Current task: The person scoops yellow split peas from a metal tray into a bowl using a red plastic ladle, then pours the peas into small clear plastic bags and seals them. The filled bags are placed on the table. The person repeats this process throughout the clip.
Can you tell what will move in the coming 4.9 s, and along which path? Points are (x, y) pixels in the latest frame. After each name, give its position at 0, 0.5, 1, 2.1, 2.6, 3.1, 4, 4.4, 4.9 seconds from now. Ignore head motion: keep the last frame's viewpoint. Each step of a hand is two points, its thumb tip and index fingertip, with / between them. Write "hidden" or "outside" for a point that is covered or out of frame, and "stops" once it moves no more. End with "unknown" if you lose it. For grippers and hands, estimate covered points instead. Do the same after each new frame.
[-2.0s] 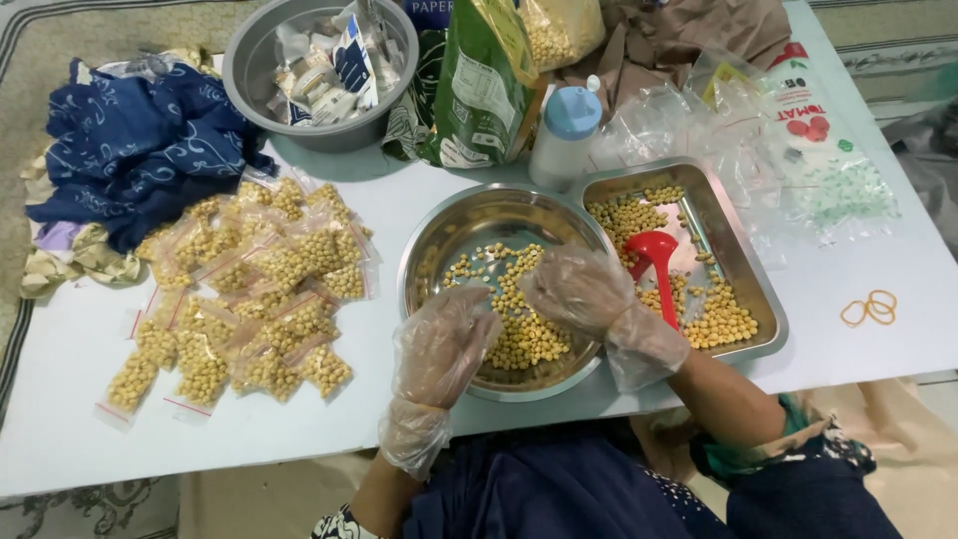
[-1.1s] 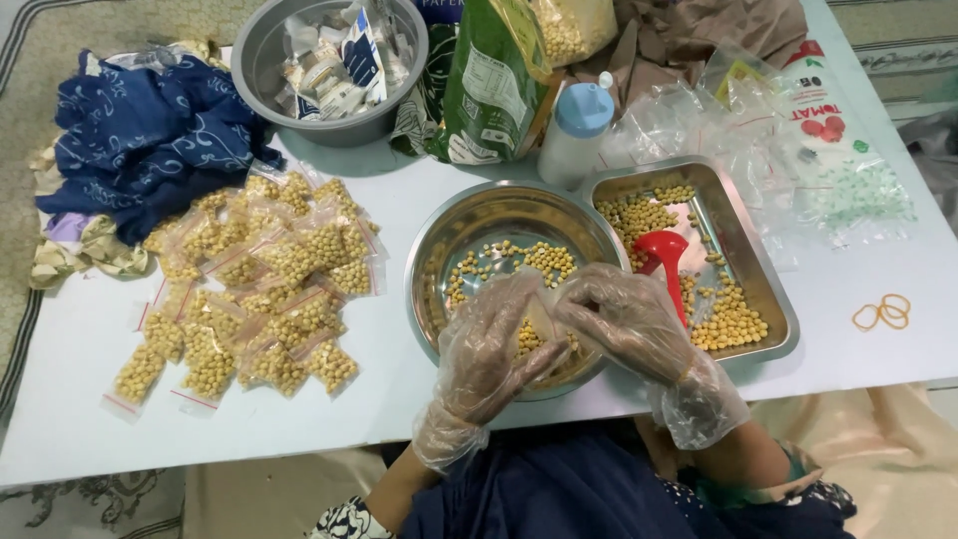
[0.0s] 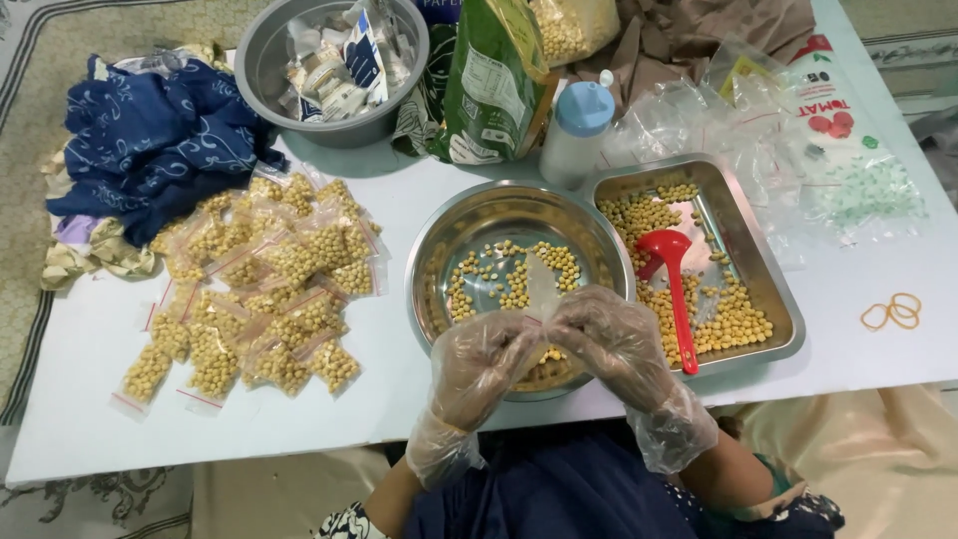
small clear zip bag: (540, 293) (536, 298) (529, 311) (480, 318) (439, 318) (448, 316) (498, 326) stops
left hand: (534, 328)/(532, 334) (521, 330)/(520, 342) (526, 338)/(508, 350) (507, 328)/(484, 290) (459, 333)/(436, 289) (470, 337)/(444, 290) (514, 340)/(500, 294) (518, 343)/(497, 300) (517, 352)/(490, 313)
right hand: (547, 331)/(550, 326) (545, 340)/(540, 318) (528, 321)/(529, 319) (550, 268)/(544, 268) (511, 283)/(481, 259) (525, 371)/(497, 335) (515, 333)/(492, 304) (554, 343)/(540, 284) (540, 344)/(528, 320)

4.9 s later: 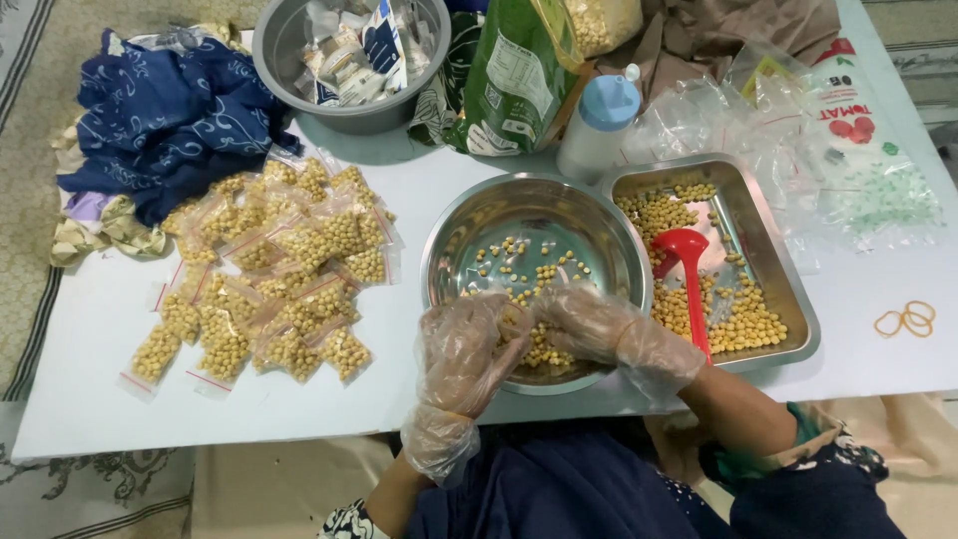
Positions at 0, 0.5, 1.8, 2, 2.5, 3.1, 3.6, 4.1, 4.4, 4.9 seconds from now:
small clear zip bag: (513, 320) (514, 321) (511, 320) (512, 319) (515, 319) (513, 317) (547, 322) (545, 310) stops
left hand: (536, 344)/(509, 303) (531, 340)/(505, 304) (532, 339)/(502, 316) (534, 335)/(502, 312) (532, 339)/(501, 325) (528, 339)/(508, 305) (538, 340)/(547, 307) (552, 337)/(555, 311) (547, 334)/(546, 304) (549, 318)/(542, 310)
right hand: (553, 338)/(542, 313) (539, 312)/(516, 293) (548, 332)/(536, 290) (542, 352)/(522, 312) (546, 308)/(536, 310) (528, 324)/(522, 315) (568, 308)/(560, 308) (565, 296)/(565, 266) (538, 318)/(544, 297) (542, 315)/(558, 318)

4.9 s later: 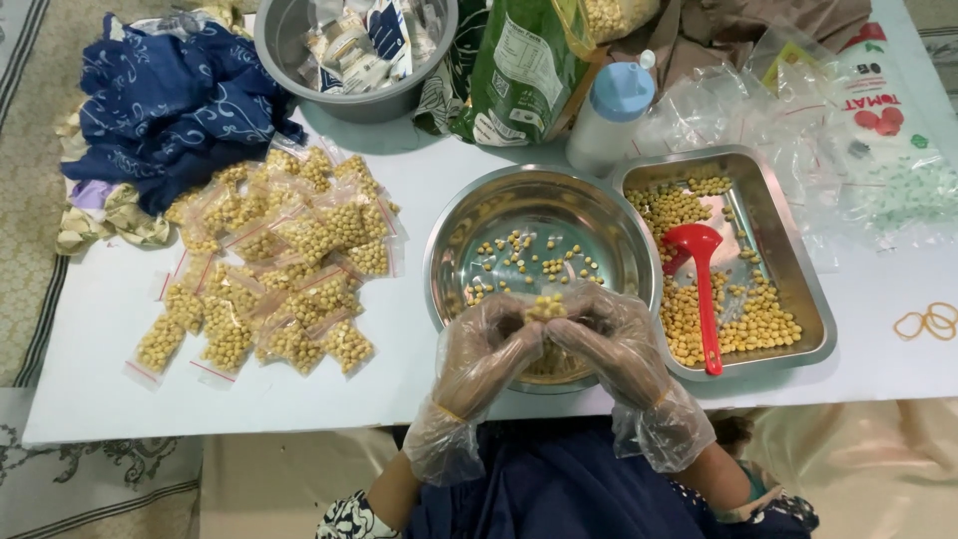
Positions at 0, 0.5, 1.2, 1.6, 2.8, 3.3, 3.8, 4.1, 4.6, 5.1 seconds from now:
small clear zip bag: (545, 310) (546, 315) (545, 316) (550, 323) (553, 325) (548, 328) stops
left hand: (548, 325)/(541, 315) (542, 314)/(542, 328) (550, 324)/(544, 321) (548, 316)/(551, 322) (545, 323)/(552, 318) (540, 319)/(548, 329) (548, 322)/(542, 332) (541, 321)/(540, 330) (541, 329)/(541, 334) (528, 325)/(533, 325)
right hand: (541, 322)/(557, 324) (560, 307)/(569, 342) (555, 322)/(558, 324) (562, 315)/(563, 321) (566, 307)/(570, 320) (557, 321)/(563, 330) (558, 329)/(553, 332) (558, 319)/(554, 325) (554, 322)/(557, 336) (558, 314)/(575, 334)

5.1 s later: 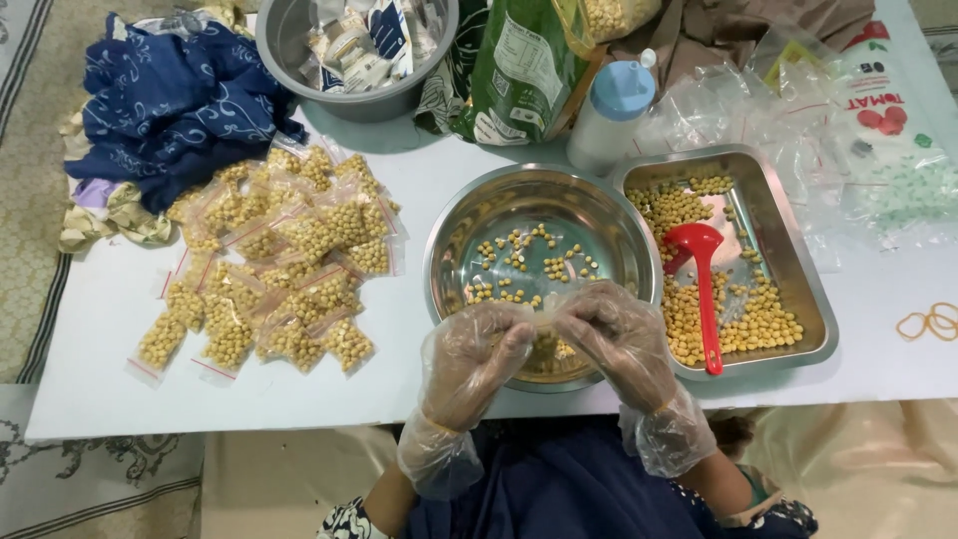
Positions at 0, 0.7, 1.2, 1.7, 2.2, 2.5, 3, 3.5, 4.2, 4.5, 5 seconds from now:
small clear zip bag: (545, 332) (477, 349) (361, 341) (359, 344) (363, 333) stops
red plastic ladle: (704, 259) (704, 259) (704, 259) (704, 259) (699, 262) (704, 263) (708, 214) (696, 214) (744, 220) (701, 295) (713, 294)
left hand: (527, 326)/(532, 325) (455, 348)/(453, 348) (341, 337)/(340, 342) (347, 314)/(342, 311) (590, 360)/(590, 353) (643, 377)/(649, 366) (668, 370)/(672, 365) (674, 384)/(689, 366) (675, 390)/(687, 375) (674, 382)/(688, 372) (680, 388)/(692, 369)
right hand: (557, 315)/(574, 334) (465, 329)/(470, 324) (381, 382)/(358, 368) (394, 408)/(368, 392) (694, 317)/(709, 270) (745, 314)/(754, 262) (747, 261)/(752, 209) (753, 246)/(745, 203) (806, 267)/(814, 238) (806, 351)/(787, 311) (813, 312)/(804, 290)

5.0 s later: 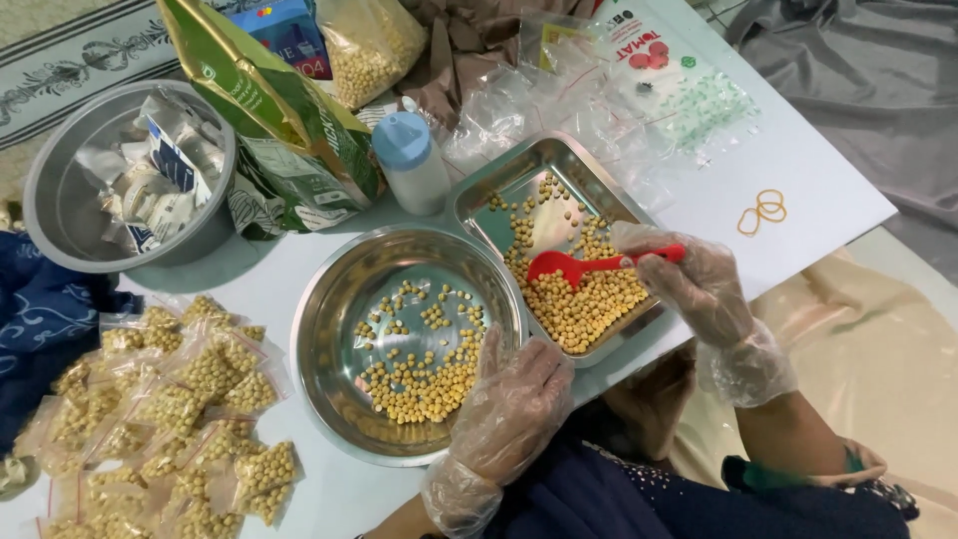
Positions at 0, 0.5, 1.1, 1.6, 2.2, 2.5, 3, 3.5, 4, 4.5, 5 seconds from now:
red plastic ladle: (581, 266) (641, 276) (601, 295) (493, 290) (606, 266) (577, 300) (539, 293) (523, 206) (574, 259) (577, 263) (601, 208)
left hand: (564, 391)/(567, 367) (561, 386)/(567, 364) (567, 406)/(571, 371) (456, 379)/(436, 338) (481, 383)/(466, 340) (505, 385)/(490, 340) (473, 377)/(450, 336) (461, 380)/(438, 339) (467, 382)/(444, 341) (500, 383)/(498, 347) (527, 381)/(529, 348)
right hand: (641, 270)/(628, 251) (673, 295)/(670, 290) (685, 255)/(671, 267) (577, 332)/(565, 327) (641, 294)/(634, 285) (655, 288)/(634, 291) (637, 300)/(615, 306) (553, 256)/(537, 226) (646, 318)/(617, 289) (620, 293)/(601, 263) (622, 239)/(611, 220)

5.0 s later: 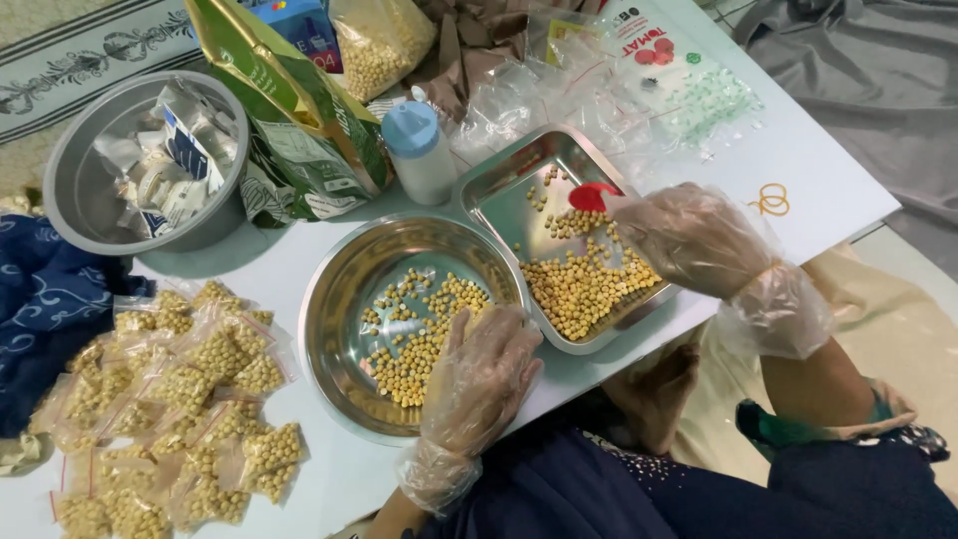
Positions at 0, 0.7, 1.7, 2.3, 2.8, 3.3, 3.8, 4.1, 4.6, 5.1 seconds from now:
red plastic ladle: (609, 195) (605, 293) (527, 272) (585, 287) (600, 278) (502, 276) (578, 230) (569, 256) stops
translucent bottle with blue lid: (419, 151) (419, 151) (419, 151) (419, 151) (419, 151) (419, 151) (419, 151) (419, 151) (413, 149) (424, 126)
left hand: (533, 364)/(535, 332) (553, 367)/(544, 324) (448, 341)/(430, 311) (513, 357)/(502, 317) (506, 355)/(493, 319) (436, 350)/(421, 329) (394, 367)/(377, 342) (398, 373)/(382, 347) (396, 379)/(375, 356) (389, 374)/(370, 351)
right hand: (629, 226)/(618, 207) (651, 266)/(637, 275) (587, 368)/(558, 334) (624, 306)/(611, 314) (699, 262)/(681, 266) (582, 364)/(561, 349) (612, 336)/(597, 292) (542, 270)/(537, 275) (411, 191)/(404, 87) (412, 179)/(404, 79)

